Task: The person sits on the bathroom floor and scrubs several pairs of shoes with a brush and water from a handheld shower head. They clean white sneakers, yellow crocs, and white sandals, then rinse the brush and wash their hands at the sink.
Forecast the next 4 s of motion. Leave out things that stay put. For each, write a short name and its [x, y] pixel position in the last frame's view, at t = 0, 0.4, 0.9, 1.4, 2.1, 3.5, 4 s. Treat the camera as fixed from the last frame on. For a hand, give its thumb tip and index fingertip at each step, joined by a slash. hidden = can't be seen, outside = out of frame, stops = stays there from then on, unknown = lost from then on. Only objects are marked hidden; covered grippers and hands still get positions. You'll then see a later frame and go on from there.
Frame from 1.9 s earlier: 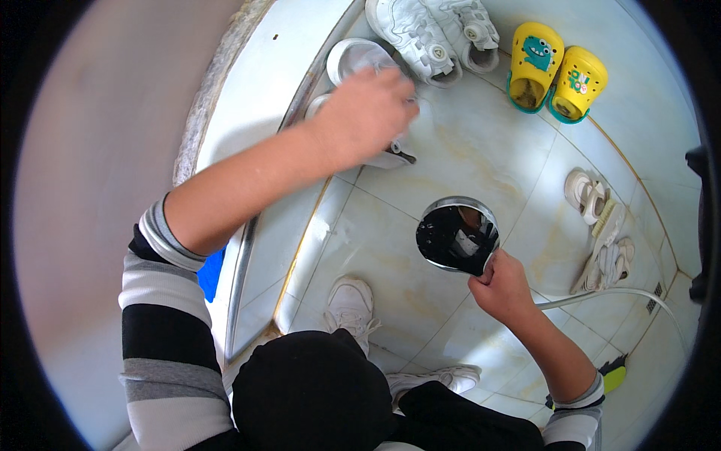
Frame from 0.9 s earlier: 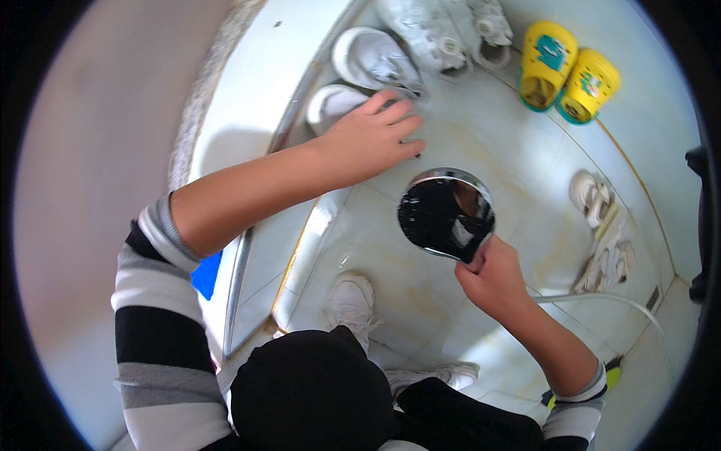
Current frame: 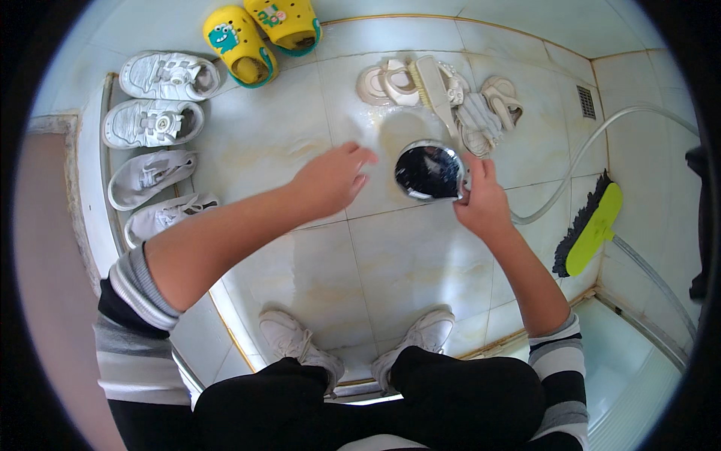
chrome handheld shower head: [430, 171] [436, 160] [416, 194] [466, 173] [460, 168] [382, 226] [391, 192]
cream long-handled shoe brush: [435, 92] [427, 92] [431, 119] [417, 110] [417, 110] [370, 181] [335, 213]
cream sandal with pearl bow: [402, 83] [402, 83] [402, 83] [402, 83] [402, 83] [380, 149] [308, 179]
small gray cloth: [478, 115] [478, 115] [478, 115] [473, 123] [445, 62] hidden hidden
left hand: [361, 177]/[370, 158] [377, 106]/[392, 94] [403, 118]/[428, 108] [421, 145]/[439, 136] [413, 63]/[416, 59] [364, 197]/[345, 182] [318, 228]/[304, 221]
right hand: [460, 196]/[466, 162] [468, 183]/[466, 156] [452, 205]/[449, 182] [491, 194]/[495, 181] [490, 184]/[485, 150] [422, 241]/[409, 211] [416, 228]/[422, 215]

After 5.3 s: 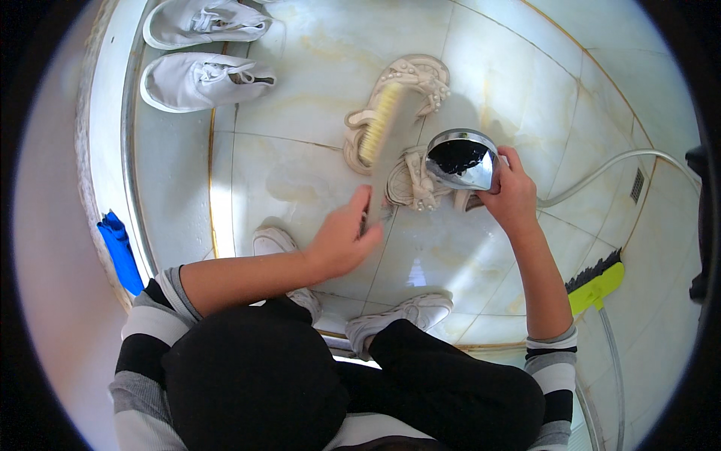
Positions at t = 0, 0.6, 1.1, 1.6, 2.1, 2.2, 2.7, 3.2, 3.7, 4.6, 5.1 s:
chrome handheld shower head: [463, 160] [510, 162] [440, 171] [396, 164] [396, 155] [397, 159] [397, 156] [395, 156] stops
cream long-handled shoe brush: [380, 152] [409, 138] [386, 129] [441, 146] [460, 143] [489, 135] [448, 129] [434, 117] [485, 96] [459, 136] [457, 153]
cream sandal with pearl bow: [397, 107] [393, 109] [359, 104] stops
cream sandal with pearl bow: [428, 180] [471, 160] [432, 110] stops
left hand: [377, 230]/[376, 207] [395, 201]/[394, 179] [380, 203]/[380, 182] [414, 215]/[419, 188] [427, 215]/[432, 176] [424, 215]/[429, 171] [413, 187]/[436, 173] [408, 188]/[435, 167] stops
right hand: [484, 186]/[492, 167] [495, 191]/[500, 192] [446, 206]/[463, 192] [427, 204]/[453, 176] [431, 169]/[442, 170] [464, 154]/[468, 155] [478, 153]/[464, 121] [467, 136]/[447, 109] [490, 130]/[474, 96] [482, 174]/[469, 143] [471, 183]/[461, 140]

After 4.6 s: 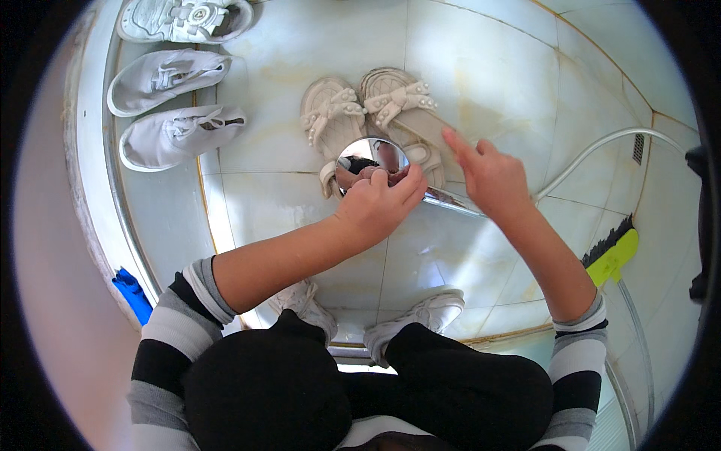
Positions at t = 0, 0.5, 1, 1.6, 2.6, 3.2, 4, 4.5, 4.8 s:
chrome handheld shower head: [373, 168] [372, 169] [373, 168] [348, 180] [331, 183] [330, 181] [329, 181] [348, 173] [349, 169]
cream long-handled shoe brush: [439, 135] [439, 154] [436, 151] [456, 137] [373, 151] [360, 146] [378, 151] [439, 138] [445, 133]
left hand: [394, 198]/[416, 179] [394, 197]/[417, 177] [395, 199]/[417, 180] [378, 213]/[396, 195] [359, 213]/[377, 189] [358, 210]/[375, 188] [355, 209]/[374, 187] [372, 209]/[395, 188] [374, 200]/[395, 180]
right hand: [469, 170]/[450, 141] [458, 183]/[440, 141] [457, 173]/[434, 138] [495, 182]/[469, 156] [402, 183]/[374, 142] [402, 179]/[371, 144] [418, 171]/[386, 152] [460, 168]/[440, 139] [473, 165]/[448, 135]

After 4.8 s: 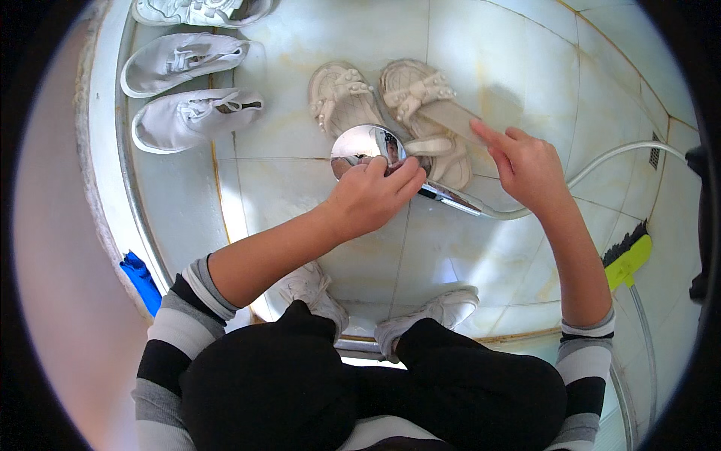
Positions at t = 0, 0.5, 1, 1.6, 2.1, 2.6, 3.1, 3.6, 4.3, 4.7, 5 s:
chrome handheld shower head: [368, 157] [358, 142] [424, 148] [436, 187] [419, 190] [425, 187] [418, 189] [405, 206] [394, 209] [387, 211] [378, 207]
cream long-handled shoe brush: [466, 124] [461, 161] [497, 159] [511, 181] [501, 181] [503, 178] [495, 179] [475, 164] [408, 172] [402, 180] [391, 177]
cream sandal with pearl bow: [347, 108] [347, 108] [347, 108] [347, 108] [347, 108] [347, 108] [347, 108] [347, 108] [347, 108] [347, 108] [323, 120]
cream sandal with pearl bow: [424, 120] [424, 120] [424, 120] [424, 120] [424, 120] [424, 120] [424, 120] [424, 120] [424, 120] [413, 112] [377, 91]
small gray cloth: hidden hidden hidden [346, 160] [367, 168] [366, 174] [365, 182] hidden hidden hidden hidden
left hand: [393, 190]/[415, 170] [392, 176]/[411, 159] [390, 165]/[393, 141] [342, 118]/[340, 102] [370, 173]/[369, 161] [405, 122]/[432, 148] [392, 142]/[407, 152] [401, 223]/[401, 171] [389, 221]/[386, 171] [381, 221]/[381, 175] [375, 218]/[376, 172]
right hand: [494, 158]/[469, 127] [470, 204]/[490, 173] [502, 191]/[521, 176] [508, 214]/[525, 195] [498, 212]/[517, 193] [499, 214]/[519, 195] [493, 212]/[512, 194] [489, 206]/[494, 184] [439, 192]/[431, 178] [432, 139]/[432, 119] [385, 129]/[400, 108]

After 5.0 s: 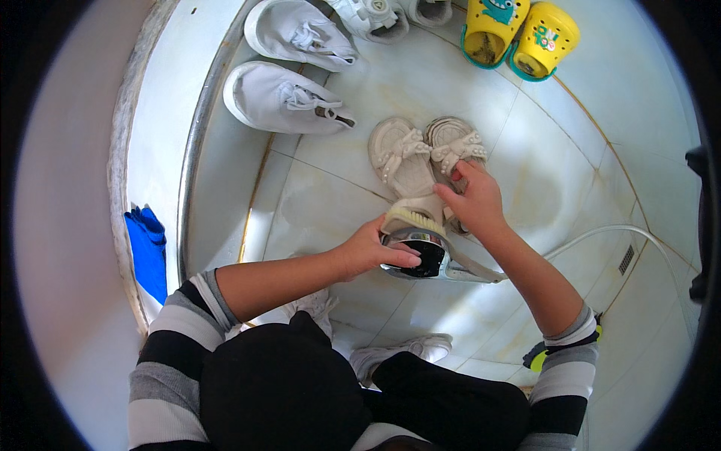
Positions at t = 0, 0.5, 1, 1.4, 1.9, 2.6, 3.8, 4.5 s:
chrome handheld shower head: [415, 254] [417, 255] [417, 252] [421, 252] [495, 188] [554, 134] [559, 124] [554, 129]
cream long-handled shoe brush: [434, 233] [436, 234] [428, 221] [440, 224] [509, 150] [571, 104] [575, 102] [569, 104]
cream sandal with pearl bow: [406, 167] [386, 158] [382, 155] [415, 151] [538, 116] [601, 83] [585, 74] [581, 71]
cream sandal with pearl bow: [457, 165] [443, 141] [446, 142] [474, 143] [558, 143] [610, 114] [609, 118] [619, 120]
left hand: [414, 263]/[418, 223] [419, 265]/[422, 227] [418, 262]/[420, 224] [423, 259]/[428, 217] [513, 194]/[510, 154] [574, 137]/[568, 113] [580, 125]/[565, 103] [571, 130]/[562, 108]
right hand: [438, 190]/[455, 177] [410, 142]/[434, 143] [400, 141]/[430, 132] [444, 142]/[454, 142] [553, 141]/[553, 141] [603, 116]/[601, 123] [607, 132]/[606, 136] [582, 86]/[596, 79]

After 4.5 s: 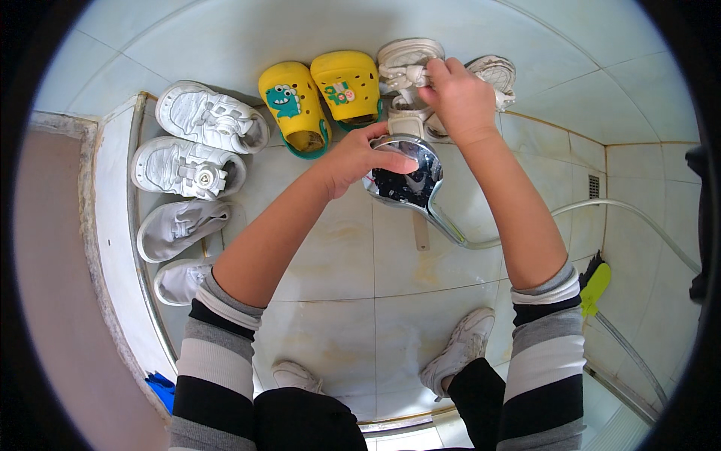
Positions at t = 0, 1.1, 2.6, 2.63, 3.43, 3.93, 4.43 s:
chrome handheld shower head: [403, 171] [403, 179] [392, 255] [395, 254] [469, 198] [470, 185] [469, 186]
cream long-handled shoe brush: [408, 133] [408, 137] [394, 205] [397, 202] [408, 245] [410, 239] [421, 231]
left hand: [413, 167]/[411, 135] [415, 177]/[410, 141] [359, 195]/[405, 212] [369, 200]/[408, 215] [401, 203]/[418, 231] [427, 220]/[417, 222] [433, 207]/[431, 215]
right hand: [424, 91]/[432, 73] [450, 116]/[457, 95] [416, 301]/[426, 292] [418, 302]/[428, 294] [470, 241]/[479, 246] [481, 228]/[497, 228] [478, 231]/[489, 238]

